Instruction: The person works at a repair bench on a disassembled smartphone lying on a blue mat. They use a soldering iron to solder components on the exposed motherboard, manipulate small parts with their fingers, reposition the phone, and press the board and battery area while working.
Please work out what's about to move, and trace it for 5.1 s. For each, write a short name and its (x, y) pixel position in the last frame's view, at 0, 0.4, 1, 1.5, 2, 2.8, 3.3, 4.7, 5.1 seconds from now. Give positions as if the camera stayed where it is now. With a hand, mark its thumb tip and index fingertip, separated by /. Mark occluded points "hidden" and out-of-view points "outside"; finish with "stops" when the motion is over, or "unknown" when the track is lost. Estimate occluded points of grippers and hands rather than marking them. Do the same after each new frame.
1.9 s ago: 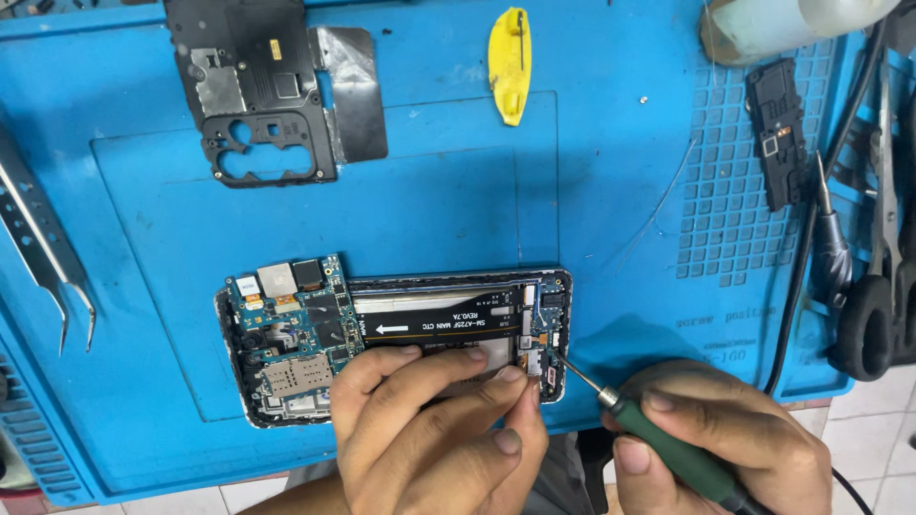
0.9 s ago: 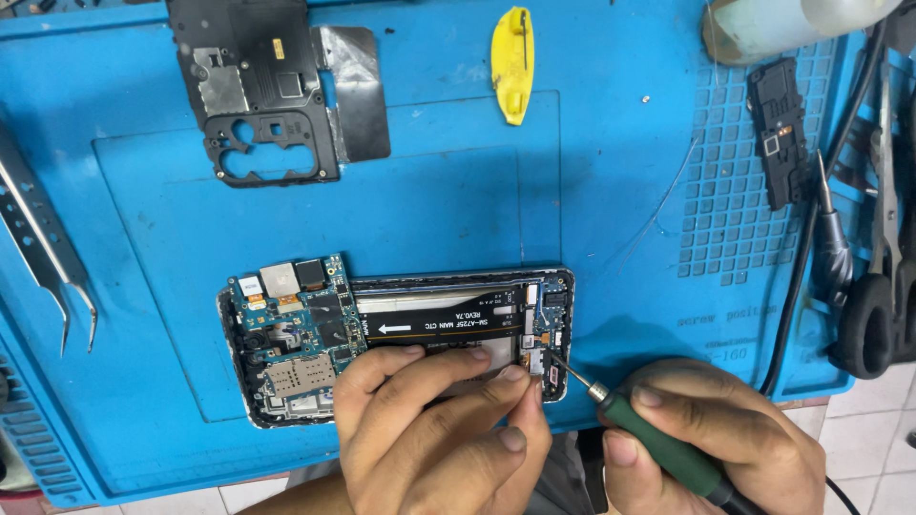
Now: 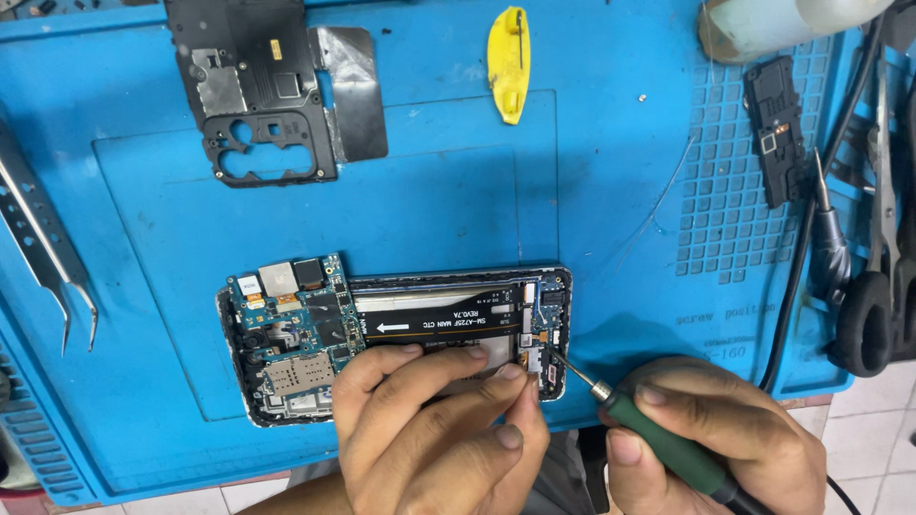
green-handled soldering iron: (667, 448) (674, 446) outside hidden hidden hidden hidden hidden hidden
blue phone motherboard: (293, 325) (293, 325) (293, 325) (293, 325) (293, 325) (293, 325) (338, 266) (347, 318) (333, 316)
left hand: (532, 377)/(501, 436) (530, 378)/(496, 434) (423, 463)/(345, 499) (311, 439)/(252, 450) (327, 398)/(243, 375) (371, 398)/(188, 231) (351, 469)/(207, 351) (405, 321)/(254, 274) (389, 337)/(253, 294)
right hand: (618, 416)/(668, 393) (621, 416)/(670, 388) outside outside outside (529, 322)/(541, 256) (384, 327)/(325, 170) (411, 297)/(376, 263) (423, 256)/(402, 215)

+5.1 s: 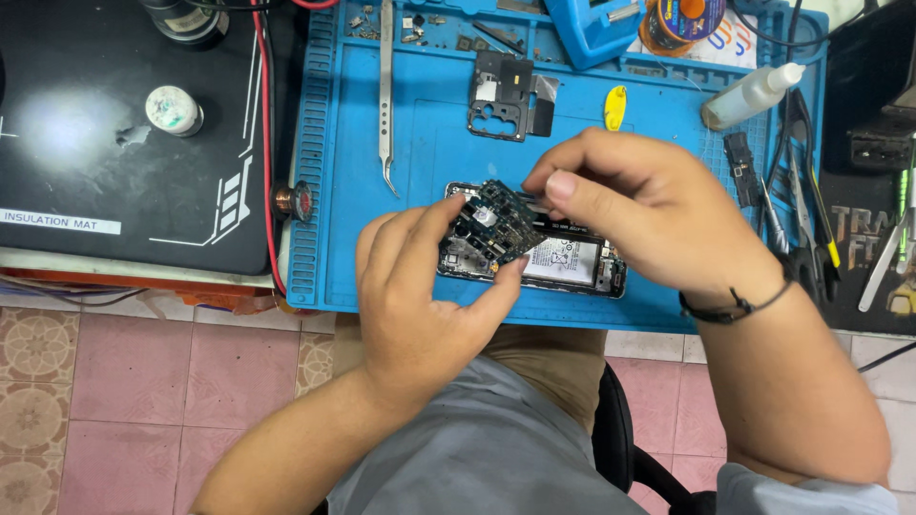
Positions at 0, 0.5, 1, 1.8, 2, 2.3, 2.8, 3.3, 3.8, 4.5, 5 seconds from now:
blue phone motherboard: (495, 223) (490, 222) (486, 222) (465, 228) (460, 229) (463, 237) (464, 233) stops
black flex ribbon cable: (564, 227) (564, 227) (564, 227) (564, 227) (564, 227) (562, 216) (558, 199) (556, 192) (556, 208) (555, 229) (528, 222)
left hand: (507, 262)/(458, 200) (501, 262)/(451, 206) (496, 264)/(444, 210) (477, 270)/(421, 216) (474, 273)/(417, 220) (480, 275)/(420, 226) (479, 274)/(421, 226) (482, 274)/(425, 226) (488, 269)/(429, 226) stops
right hand: (552, 200)/(533, 188) (544, 256)/(535, 189) (539, 244)/(543, 226) (485, 195)/(474, 173) (502, 185)/(481, 172) (534, 226)/(494, 218) (534, 224)/(532, 202) (517, 217)/(499, 185) (495, 201)/(485, 180) (514, 205)/(501, 171) (535, 222)/(514, 193)

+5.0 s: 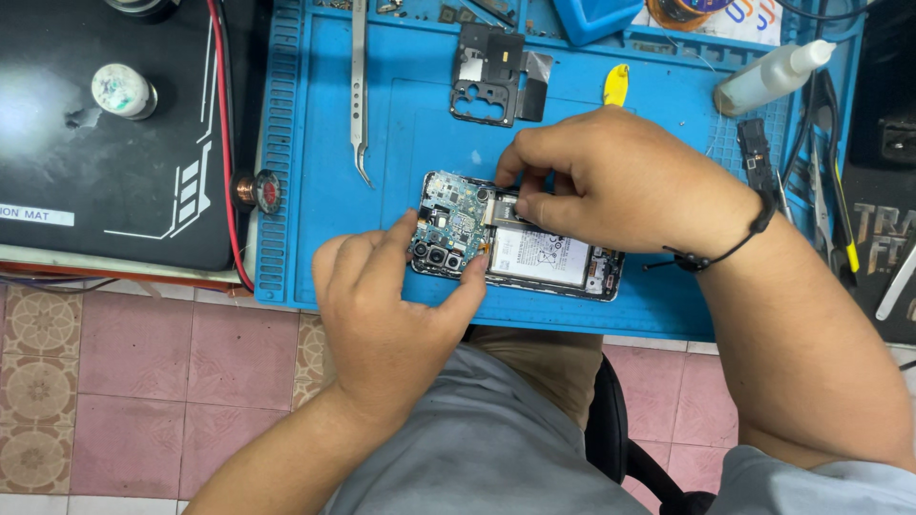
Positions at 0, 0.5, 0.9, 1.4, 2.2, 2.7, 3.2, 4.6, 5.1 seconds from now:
black flex ribbon cable: (515, 212) (548, 218) (560, 203) (546, 208) (536, 214) (530, 218) (530, 218) (517, 212) (533, 209)
left hand: (476, 262)/(411, 214) (476, 261)/(410, 215) (476, 260)/(412, 213) (488, 262)/(417, 215) (487, 270)/(423, 228) (482, 281)/(419, 246) (477, 265)/(420, 236) (465, 262)/(407, 226) (475, 258)/(416, 219)
right hand: (526, 211)/(504, 179) (529, 206)/(511, 195) (558, 233)/(564, 217) (528, 244)/(519, 205) (465, 177)/(457, 154) (467, 173)/(462, 151) (471, 180)/(467, 155) (526, 205)/(516, 185) (546, 206)/(525, 184)

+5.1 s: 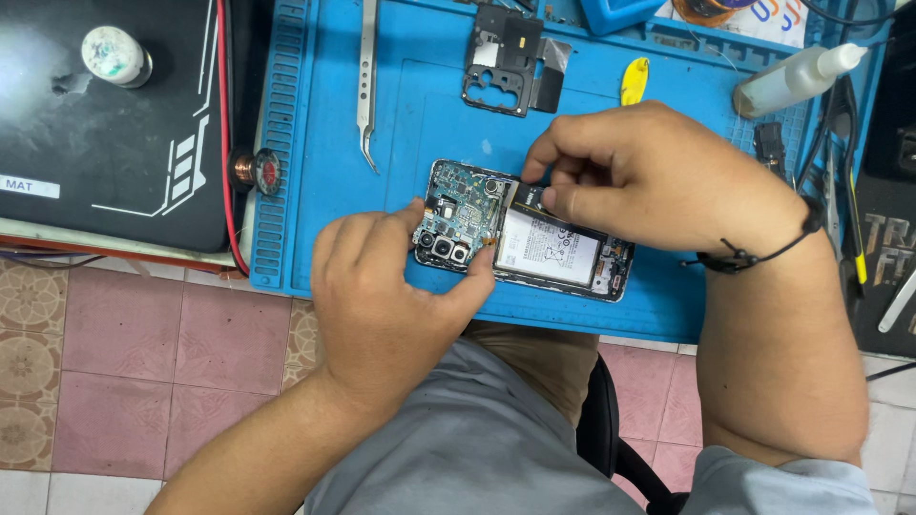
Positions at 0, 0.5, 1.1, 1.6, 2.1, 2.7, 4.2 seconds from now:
left hand: (480, 253)/(421, 210) (495, 265)/(425, 215) (497, 278)/(424, 209) (476, 291)/(426, 240) (470, 285)/(431, 243) (476, 287)/(427, 236) (489, 295)/(429, 219)
right hand: (555, 203)/(534, 180) (542, 195)/(525, 176) (469, 193)/(449, 155) (468, 186)/(456, 155) (464, 182)/(463, 155) (480, 181)/(472, 152) (479, 304)/(468, 194)

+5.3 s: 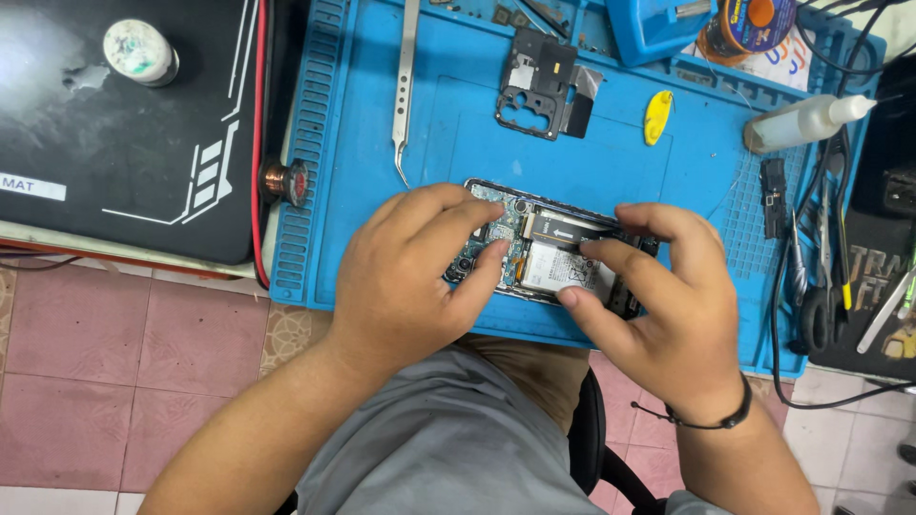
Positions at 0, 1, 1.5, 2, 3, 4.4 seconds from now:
black flex ribbon cable: (570, 232) (580, 229) (589, 236) (582, 237) (589, 233) (571, 222)
left hand: (495, 246)/(491, 211) (519, 256)/(512, 219) (526, 257)/(516, 220) (546, 309)/(542, 249) (541, 335)/(535, 258) (568, 364)/(563, 299)
right hand: (567, 293)/(595, 250) (557, 255)/(567, 240) (573, 276)/(561, 246) (596, 247)/(597, 213) (607, 234)/(600, 216) (586, 225)/(578, 209)

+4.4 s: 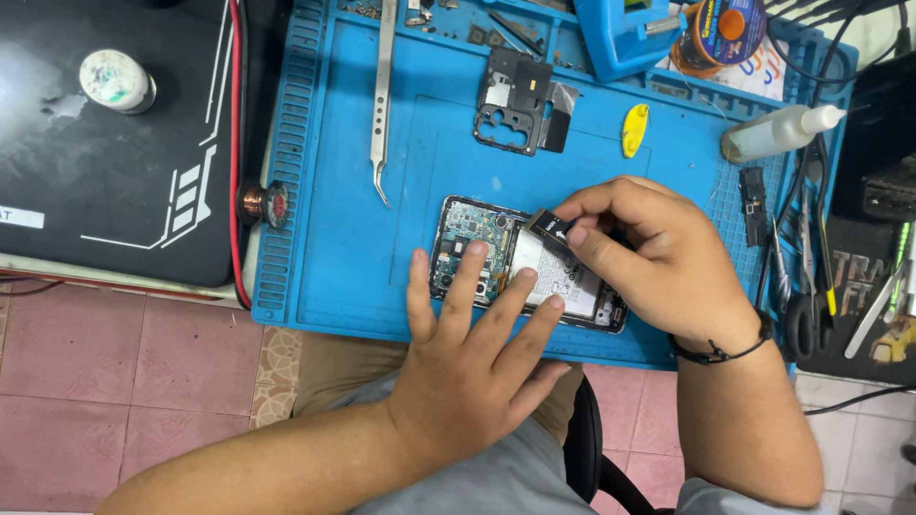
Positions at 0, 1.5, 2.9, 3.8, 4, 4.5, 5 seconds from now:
black flex ribbon cable: (558, 232) (536, 242) (565, 265) (577, 259) stops
left hand: (558, 374)/(551, 309) (573, 373)/(570, 306) (499, 319)/(460, 287) (499, 316)/(460, 287) (496, 316)/(458, 287) (491, 310)/(456, 283) (489, 305)/(455, 279)
right hand: (572, 234)/(564, 219) (552, 247)/(546, 228) (522, 345)/(528, 261) (521, 336)/(530, 254) (519, 341)/(526, 261) (516, 335)/(524, 250) (511, 332)/(519, 254)

